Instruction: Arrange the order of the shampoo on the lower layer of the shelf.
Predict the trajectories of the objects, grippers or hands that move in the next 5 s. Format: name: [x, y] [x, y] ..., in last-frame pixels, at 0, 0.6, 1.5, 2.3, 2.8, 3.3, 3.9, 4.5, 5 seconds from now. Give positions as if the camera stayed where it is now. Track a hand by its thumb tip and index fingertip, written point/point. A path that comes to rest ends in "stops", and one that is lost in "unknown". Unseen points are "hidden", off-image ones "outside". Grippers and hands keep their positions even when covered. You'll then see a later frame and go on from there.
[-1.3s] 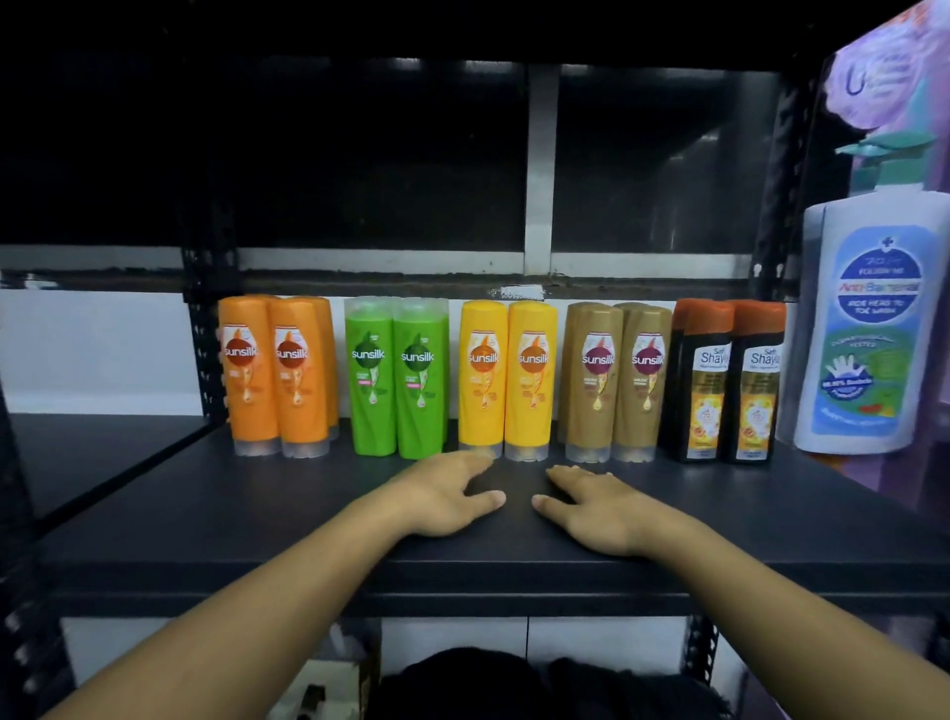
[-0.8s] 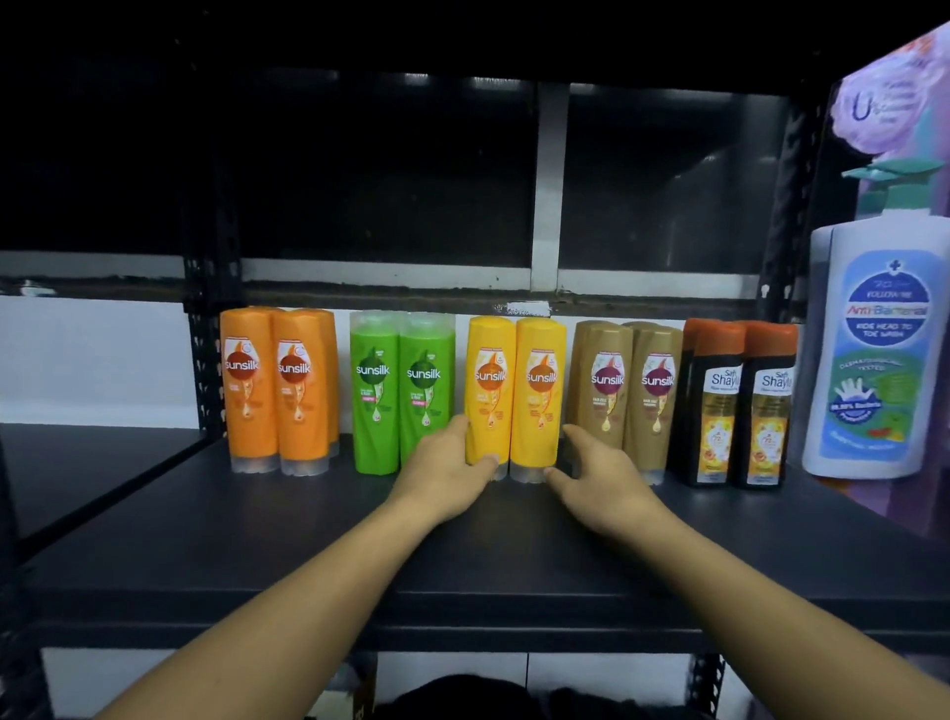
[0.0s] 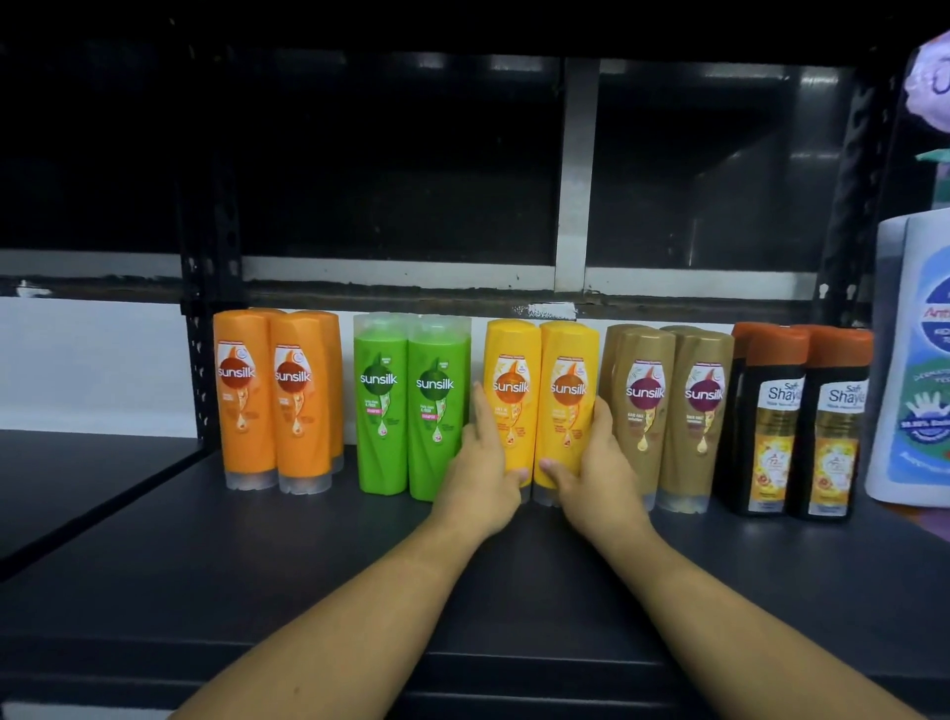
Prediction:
left hand: [526, 472]/[472, 382] [526, 469]/[470, 382] [516, 478]/[486, 409] [487, 503]/[480, 481] [393, 543]/[390, 509] [381, 412]/[357, 364] [406, 449]/[371, 373] [400, 448]/[377, 378] [395, 436]/[374, 374]
right hand: [542, 460]/[589, 398] [552, 462]/[583, 426] [555, 471]/[588, 427] [530, 520]/[538, 482] [409, 568]/[422, 518] [422, 452]/[452, 397] [419, 456]/[467, 390] [420, 458]/[462, 392] [419, 450]/[471, 392]

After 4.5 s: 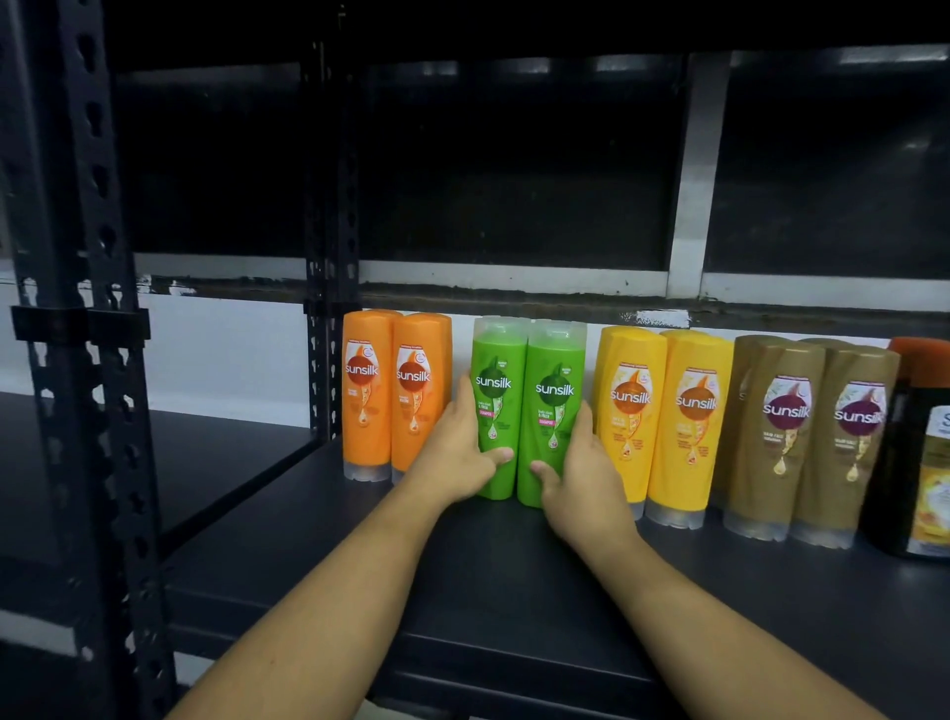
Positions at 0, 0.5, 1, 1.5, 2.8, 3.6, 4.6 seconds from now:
left hand: [512, 452]/[490, 382] [509, 440]/[488, 377] [503, 433]/[486, 378] [501, 434]/[474, 381] [391, 516]/[398, 493] [373, 418]/[338, 378] [377, 451]/[357, 386]
right hand: [532, 464]/[576, 400] [532, 455]/[585, 400] [534, 458]/[574, 400] [533, 459]/[569, 413] [423, 535]/[449, 501] [386, 465]/[435, 409] [413, 460]/[456, 393]

